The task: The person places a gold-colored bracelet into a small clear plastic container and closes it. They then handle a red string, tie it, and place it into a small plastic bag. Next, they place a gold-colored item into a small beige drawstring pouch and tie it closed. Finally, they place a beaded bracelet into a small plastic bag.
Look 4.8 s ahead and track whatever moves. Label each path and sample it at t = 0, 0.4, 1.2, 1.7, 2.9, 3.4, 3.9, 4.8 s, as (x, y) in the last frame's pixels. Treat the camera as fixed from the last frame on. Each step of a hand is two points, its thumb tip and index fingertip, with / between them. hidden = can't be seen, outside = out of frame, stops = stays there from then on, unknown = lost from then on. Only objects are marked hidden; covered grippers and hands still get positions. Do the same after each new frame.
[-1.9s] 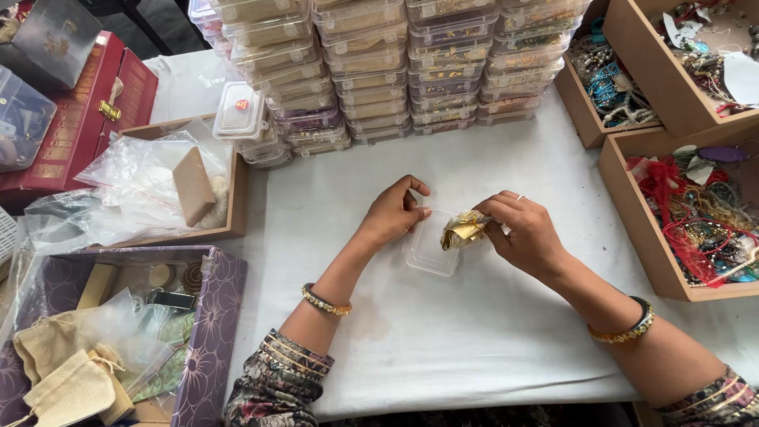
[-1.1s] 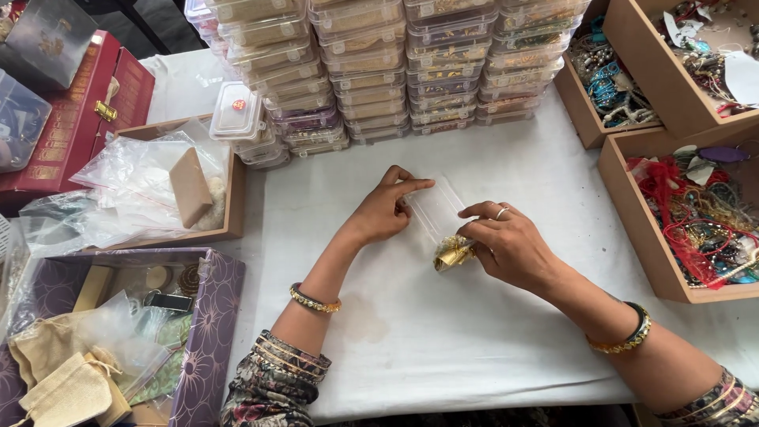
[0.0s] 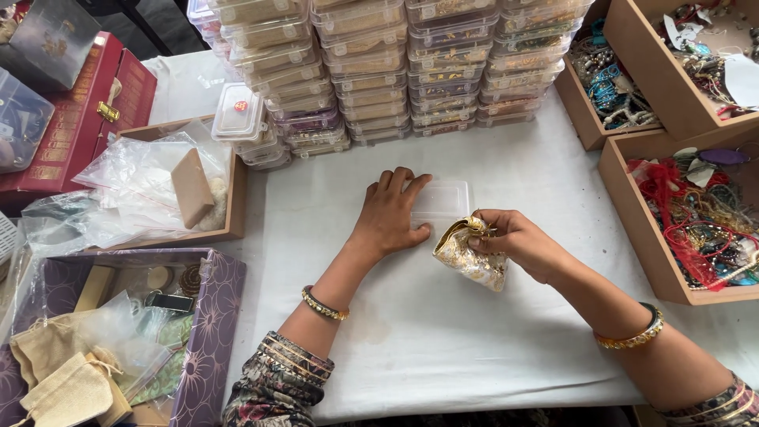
small clear hinged plastic container: (439, 202) (441, 207) (455, 228) (458, 225) stops
gold and white patterned pouch: (471, 253) (477, 225) (454, 223) (452, 227) (463, 222) stops
left hand: (425, 228)/(427, 177) (439, 232)/(433, 179) (437, 213)/(448, 194) (431, 191)/(402, 153) (440, 225)/(449, 215) (442, 242)/(441, 239) (437, 240)/(445, 237) (438, 245)/(441, 244)
right hand: (472, 245)/(460, 237) (484, 214)/(478, 208) (469, 226)/(464, 224) (478, 245)/(462, 236) (483, 229)/(475, 217) (494, 236)/(483, 234) (500, 244)/(482, 238) (508, 237)/(481, 236)

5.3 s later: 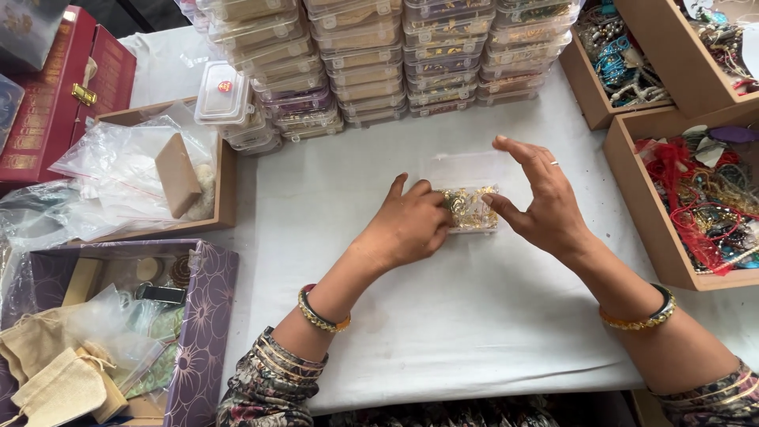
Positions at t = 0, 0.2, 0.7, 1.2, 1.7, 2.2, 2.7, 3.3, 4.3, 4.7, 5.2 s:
small clear hinged plastic container: (466, 210) (457, 213) (457, 214) (456, 217) (455, 216) (432, 207) (146, 63) (217, 86) (221, 81) stops
gold and white patterned pouch: (467, 209) (455, 216) (455, 216) (455, 216) (455, 216) (431, 209) hidden hidden hidden hidden hidden
left hand: (443, 229)/(445, 229) (406, 210)/(416, 222) (439, 238)/(457, 185) (439, 245)/(463, 185) (446, 244)/(461, 186) (419, 230)/(429, 173) (178, 70)/(124, 60) (261, 110)/(182, 65) (462, 247)/(471, 181) (471, 248)/(478, 192) (472, 246)/(478, 192)
right hand: (484, 197)/(497, 146) (488, 199)/(492, 189) (478, 245)/(473, 219) (480, 245)/(466, 211) (478, 244)/(461, 209) (473, 217)/(476, 170) (460, 238)/(455, 204) (462, 241)/(456, 213) (532, 193)/(538, 174) (699, 178)/(711, 156) (685, 161)/(701, 118)

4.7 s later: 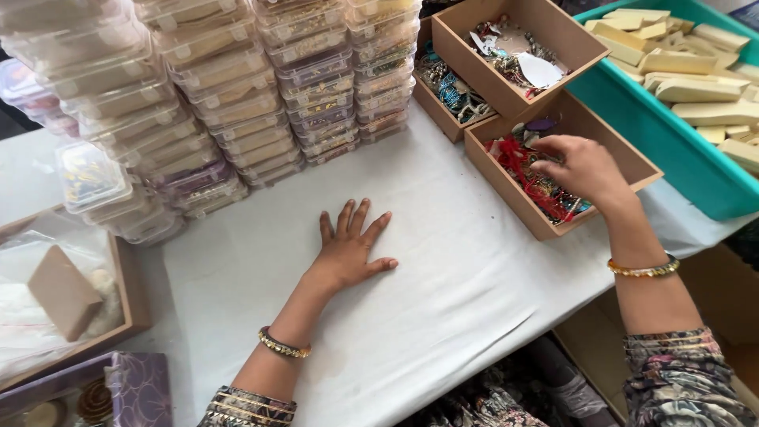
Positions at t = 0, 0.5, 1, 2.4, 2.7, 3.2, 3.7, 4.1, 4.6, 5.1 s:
small clear hinged plastic container: (93, 177) (93, 177) (93, 177) (93, 177) (93, 177) (93, 177) (93, 177) (119, 172) (82, 190) (300, 203)
clear plastic box with red sticker: (111, 204) (111, 204) (111, 204) (111, 204) (111, 204) (111, 204) (131, 197) (146, 192) (123, 200) (325, 220)
thin red string: hidden hidden hidden (365, 208) (329, 202) (345, 201) (355, 212) (353, 213) (361, 215) (357, 225)
short red and black string: hidden hidden hidden hidden (294, 234) (331, 252) (322, 268) stops
sheer red ribbon: (514, 158) (514, 158) (514, 158) (475, 190) (470, 187) (491, 185) stops
left hand: (398, 266)/(388, 216) (397, 264)/(388, 216) (397, 263)/(388, 216) (390, 247)/(381, 193) (290, 187)/(313, 191) (365, 210)/(367, 207) (225, 182)/(213, 162) (183, 176)/(82, 179) (152, 202)/(59, 202) (302, 254)/(270, 198)
right hand: (536, 160)/(537, 144) (523, 151)/(521, 119) (551, 168)/(550, 160) (363, 198)/(354, 184) (364, 200)/(355, 184) (365, 230)/(362, 218) (367, 219)/(365, 210) (367, 224)/(358, 207) (370, 225)/(361, 206) (367, 229)/(358, 163)

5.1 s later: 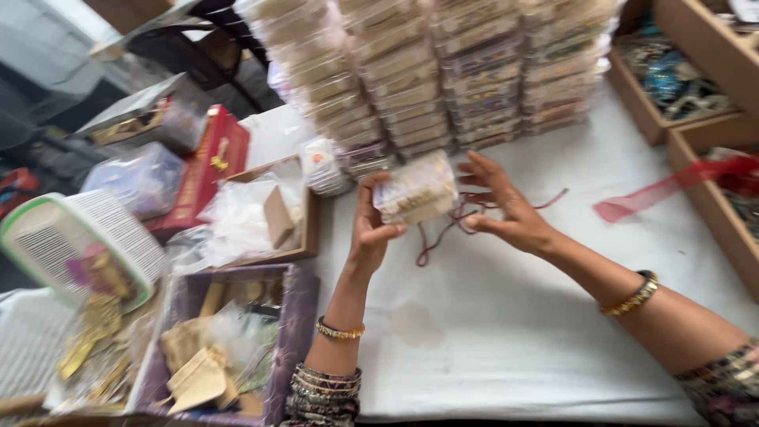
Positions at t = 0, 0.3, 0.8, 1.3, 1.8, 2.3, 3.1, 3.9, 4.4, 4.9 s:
small clear hinged plastic container: (413, 185) (433, 184) (321, 164) (309, 157) (309, 154) (308, 155) (312, 151) (306, 153) (310, 154) (315, 161)
clear plastic box with red sticker: (423, 204) (449, 207) (587, 127) (612, 132) (610, 133) (619, 148) stops
clear plastic box with red sticker: (319, 160) (319, 160) hidden hidden hidden hidden (306, 179) (302, 180) (311, 179) hidden
left hand: (401, 230)/(386, 176) (431, 222)/(411, 184) (343, 186)/(305, 177) (331, 169)/(293, 167) (349, 184)/(303, 155) (340, 168)/(291, 153) (343, 184)/(304, 153) (340, 180)/(299, 155) (342, 185)/(306, 157) (339, 183)/(316, 167)
right hand: (465, 221)/(471, 156) (461, 226)/(462, 146) (572, 153)/(606, 124) (593, 172)/(646, 149) (622, 177)/(619, 153) (535, 189)/(534, 174) (373, 215)/(365, 206) (369, 218)/(359, 208) (367, 259)/(367, 243) (368, 257)/(376, 232)

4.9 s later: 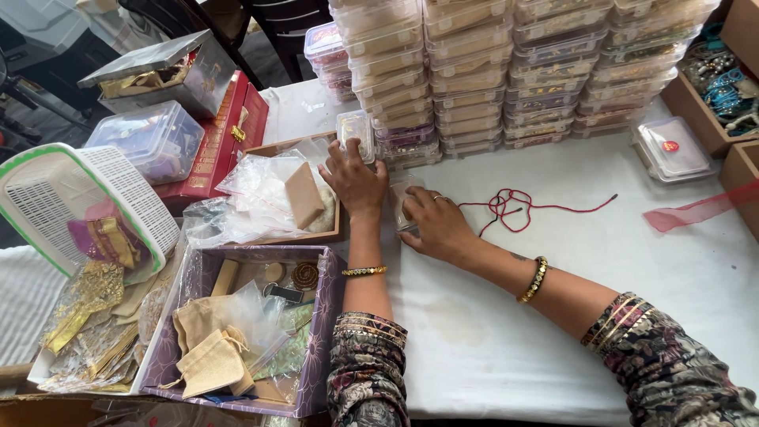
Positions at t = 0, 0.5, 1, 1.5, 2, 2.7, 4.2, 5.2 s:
clear plastic box with purple-rimmed lid: (409, 204) (412, 203) (417, 204) (556, 149) (674, 130) (673, 141) (688, 130) (688, 130)
thin red string: (512, 208) (512, 208) (512, 208) (512, 208) (512, 208) (512, 208) (526, 204) (544, 194)
short red and black string: (467, 238) (467, 238) (467, 238) (467, 238) (467, 238) (467, 238) hidden (518, 196)
left hand: (376, 162)/(355, 142) (379, 162)/(357, 126) (380, 164)/(355, 133) (391, 167)/(365, 137) (391, 171)/(371, 135) (389, 174)/(368, 129) (512, 208)/(512, 204) (510, 215)/(514, 223)
right hand: (401, 239)/(412, 215) (404, 250)/(399, 211) (405, 245)/(406, 211) (554, 188)/(546, 152) (662, 173)/(668, 128) (649, 184)/(664, 129) (559, 202)/(549, 185) (552, 187)/(548, 185)

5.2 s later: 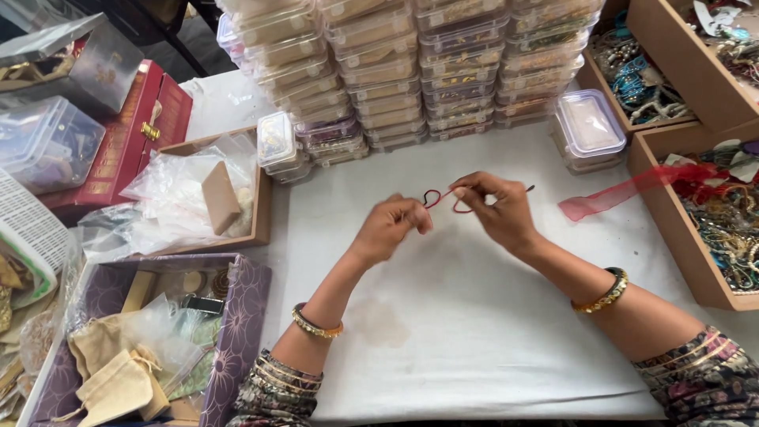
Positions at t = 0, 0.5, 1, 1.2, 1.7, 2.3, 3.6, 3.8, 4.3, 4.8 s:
thin red string: (453, 196) (418, 239) (420, 218) (432, 210) (428, 219) (431, 214) (453, 203) (435, 203) (428, 209) (456, 207)
short red and black string: (429, 198) (421, 212) (398, 240) (387, 210) (387, 211) (387, 211) (422, 205) (601, 185) hidden hidden
left hand: (421, 217)/(426, 225) (408, 200)/(421, 200) (390, 193)/(410, 189) (435, 219)/(447, 221) (418, 207)/(445, 222) (434, 223)/(448, 218) (432, 201)/(426, 200) (584, 184)/(572, 174) (753, 222)/(750, 199) (455, 175)/(465, 171)
right hand: (457, 189)/(454, 186) (429, 258)/(428, 255) (431, 250)/(431, 243) (439, 224)/(442, 215) (445, 214)/(434, 209) (440, 223)/(432, 222) (460, 194)/(457, 194) (465, 191)/(455, 178) (433, 204)/(431, 203) (459, 200)/(458, 196)

